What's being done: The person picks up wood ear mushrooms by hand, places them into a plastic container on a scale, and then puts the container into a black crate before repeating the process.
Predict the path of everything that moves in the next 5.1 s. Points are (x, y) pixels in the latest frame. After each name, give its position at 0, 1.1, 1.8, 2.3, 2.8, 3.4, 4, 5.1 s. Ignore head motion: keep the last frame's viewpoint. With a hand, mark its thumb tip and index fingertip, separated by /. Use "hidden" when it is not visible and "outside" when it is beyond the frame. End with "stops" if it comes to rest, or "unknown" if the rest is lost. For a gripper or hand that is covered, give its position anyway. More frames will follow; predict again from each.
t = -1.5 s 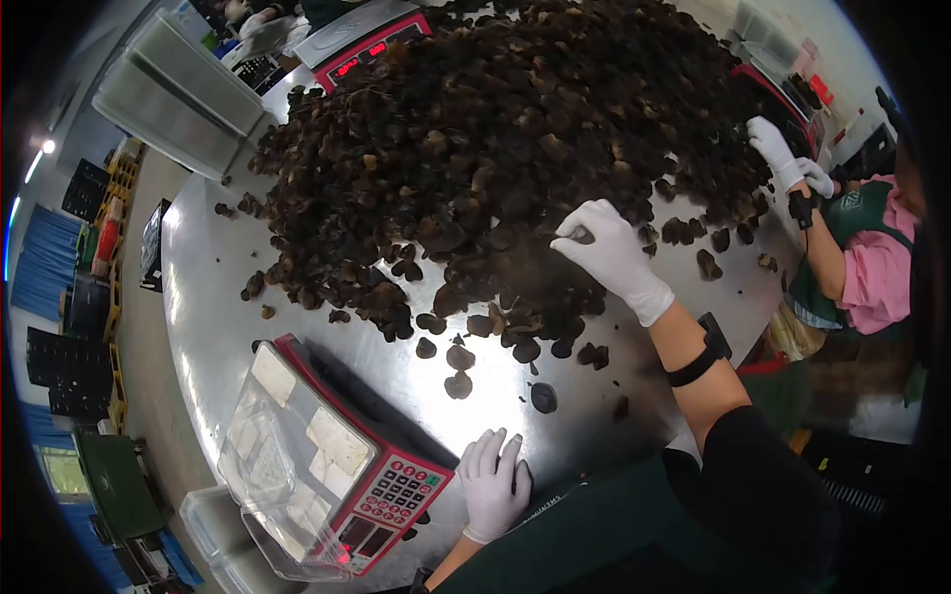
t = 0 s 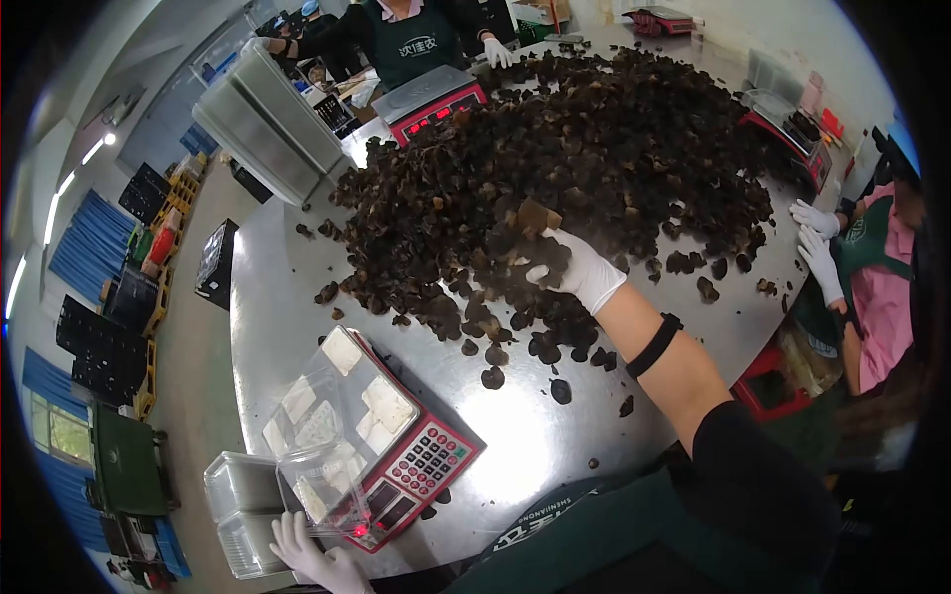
clear plastic clamshell container: (321, 460) (318, 439) (315, 440) (320, 432) stops
handful of dark wood ear mushrooms: (535, 252) (318, 475) (336, 459) stops
left hand: (320, 544)/(298, 515) (329, 507)/(280, 484) (301, 489)/(263, 468) (336, 467)/(323, 434) (357, 456)/(352, 447) (535, 473)/(539, 442) (516, 470)/(525, 449) (394, 481)/(387, 463)
right hand: (532, 227)/(513, 226) (311, 483)/(298, 463) (431, 353)/(419, 357) (572, 331)/(561, 310) (520, 388)/(505, 377) (700, 403)/(693, 382) (541, 326)/(529, 290) (512, 301)/(489, 315)

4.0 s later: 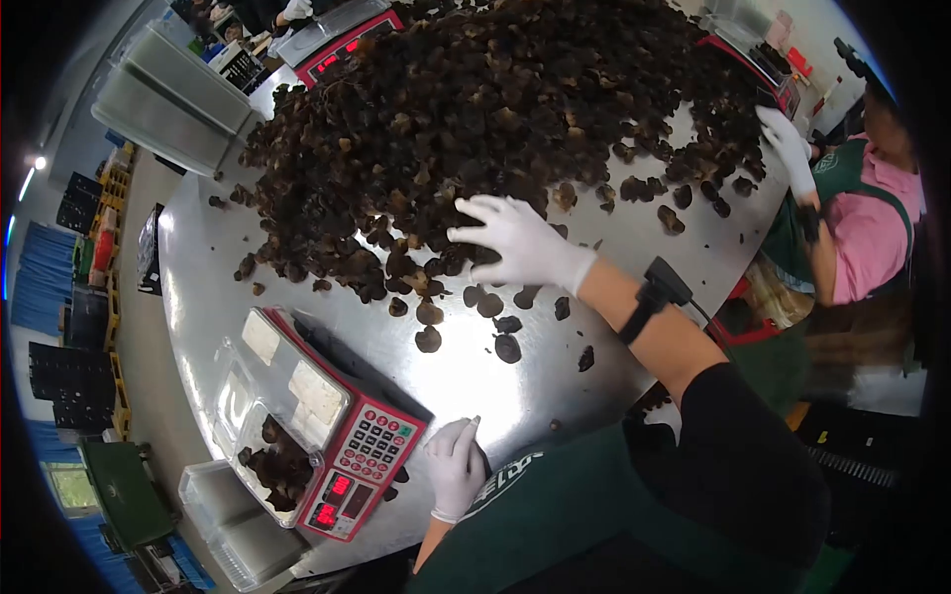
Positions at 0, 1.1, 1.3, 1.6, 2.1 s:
handful of dark wood ear mushrooms: hidden (462, 309) (438, 337) (454, 338) (445, 352)
left hand: (471, 441)/(477, 420) (334, 490)/(320, 477) (417, 399)/(401, 396) (416, 411)/(411, 414) (428, 411)/(414, 419)
right hand: (476, 276)/(456, 234) (430, 258)/(406, 278) (415, 292)/(388, 315) (437, 293)/(409, 312) (431, 304)/(405, 328)

